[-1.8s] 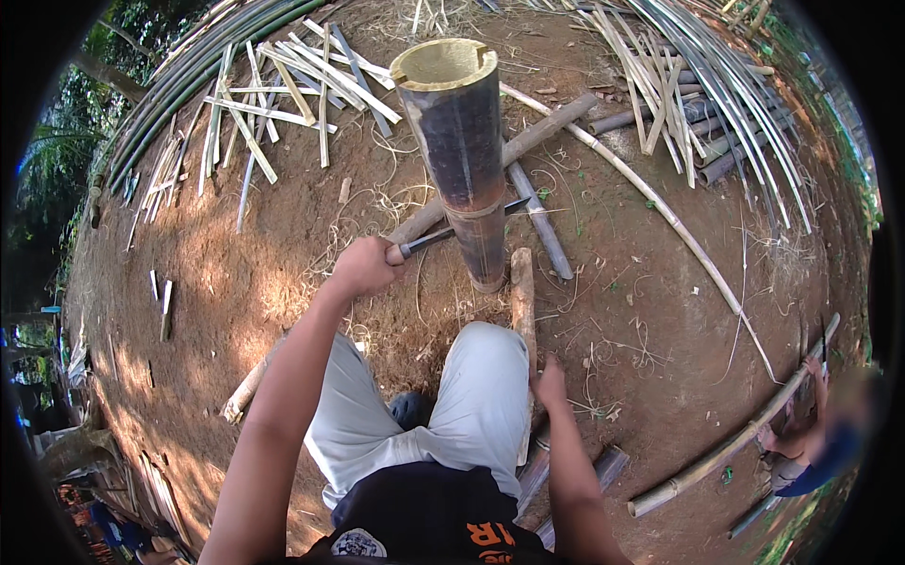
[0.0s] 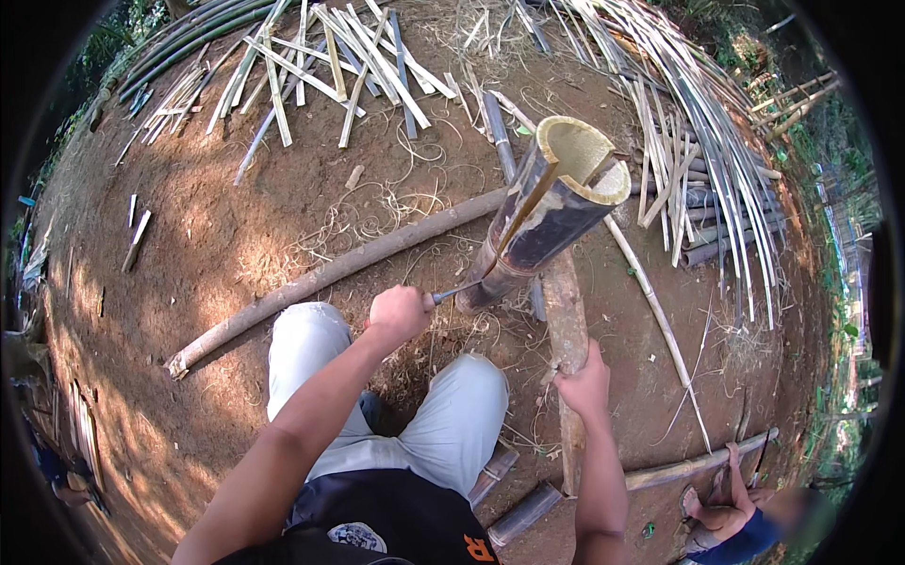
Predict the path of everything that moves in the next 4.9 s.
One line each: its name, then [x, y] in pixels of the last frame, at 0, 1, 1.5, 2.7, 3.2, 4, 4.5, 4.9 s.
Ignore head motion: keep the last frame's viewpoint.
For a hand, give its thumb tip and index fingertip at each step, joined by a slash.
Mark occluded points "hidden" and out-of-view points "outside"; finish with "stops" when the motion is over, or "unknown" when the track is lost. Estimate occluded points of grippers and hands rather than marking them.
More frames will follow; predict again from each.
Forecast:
thick dark bamboo section: [534, 233] [550, 228] [550, 249] [475, 195] [477, 187] [484, 203] [461, 197] [471, 198]
red-handled machete: [444, 294] [444, 295] [438, 308] [427, 270] [427, 266] [434, 274] stops
rough wooden club: [568, 346] [668, 243] [555, 312] [516, 336] [618, 316] [532, 326] [600, 342] [545, 336]
left hand: [429, 308]/[414, 311] [429, 312]/[425, 314] [432, 320]/[422, 324] [402, 281]/[389, 280] [397, 268]/[387, 265] [408, 263]/[393, 264] stops
right hand: [560, 372]/[581, 341] [624, 311]/[667, 286] [557, 347]/[586, 312] [497, 358]/[526, 347] [576, 343]/[623, 330] [502, 355]/[545, 335] [553, 351]/[600, 343] [514, 359]/[552, 346]

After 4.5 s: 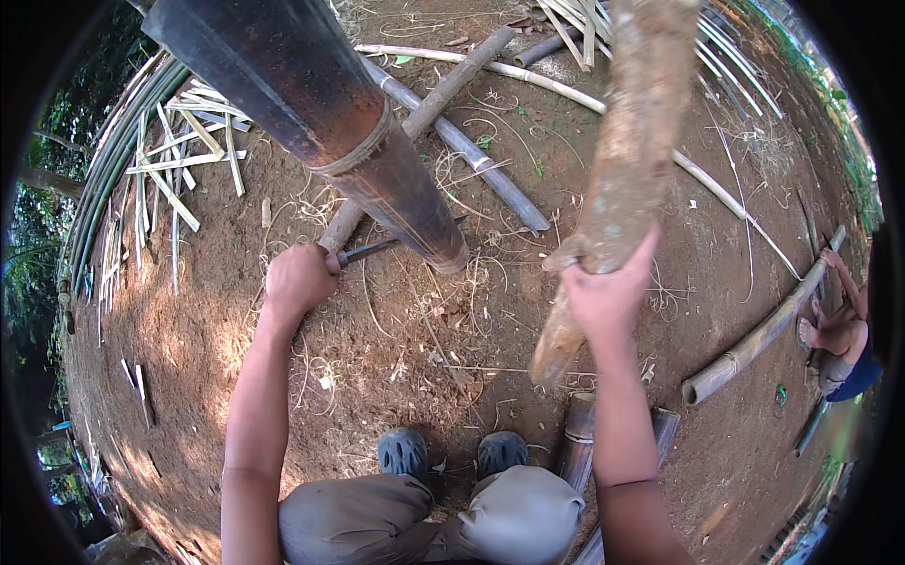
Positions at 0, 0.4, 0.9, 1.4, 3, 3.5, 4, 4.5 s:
thick dark bamboo section: [353, 148] [362, 141] [443, 125] [326, 156] [369, 147] [331, 184] [284, 239] [406, 139]
red-handled machete: [358, 254] [363, 253] [366, 259] [274, 315] [386, 261] [415, 273] [386, 291] [398, 279]
rough wooden club: [622, 198] [555, 242] [534, 310] stops
left hand: [334, 263]/[321, 269] [340, 263]/[323, 269] [361, 262]/[352, 264] outside [370, 290]/[358, 287] [387, 320]/[385, 316] [372, 324]/[365, 319] [361, 318]/[352, 311]
right hand: [569, 252]/[626, 205] [537, 292]/[575, 250] [536, 237]/[580, 173] outside outside unknown

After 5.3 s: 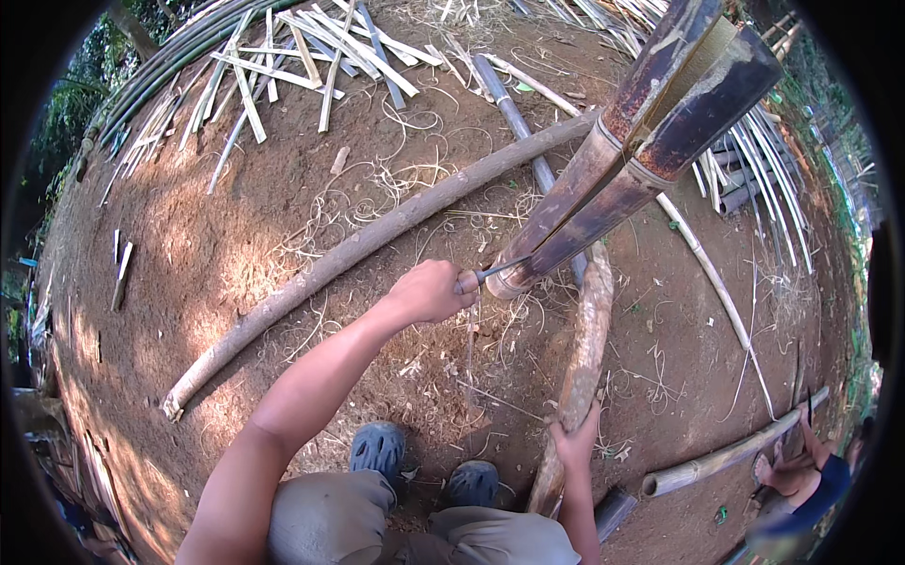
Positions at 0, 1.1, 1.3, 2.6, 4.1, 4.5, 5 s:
thick dark bamboo section: [629, 158] [599, 200] [651, 179] [556, 168] [565, 175] [580, 166] [493, 122]
red-handled machete: [488, 273] [484, 292] [482, 301] [457, 292] [452, 299] [427, 306] [427, 306]
rough wooden club: [581, 379] [633, 177] [526, 291] [661, 316] [581, 362] stops
left hand: [475, 302]/[447, 295] [463, 319]/[452, 322] [468, 324]/[459, 327] [442, 312]/[433, 307] [440, 321]/[429, 305] outside unknown
right hand: [551, 419]/[589, 396] [572, 322]/[610, 260] [540, 342]/[555, 304] [605, 382]/[636, 362] [729, 128]/[794, 70] [661, 8]/[733, 35] [767, 98]/[786, 114]

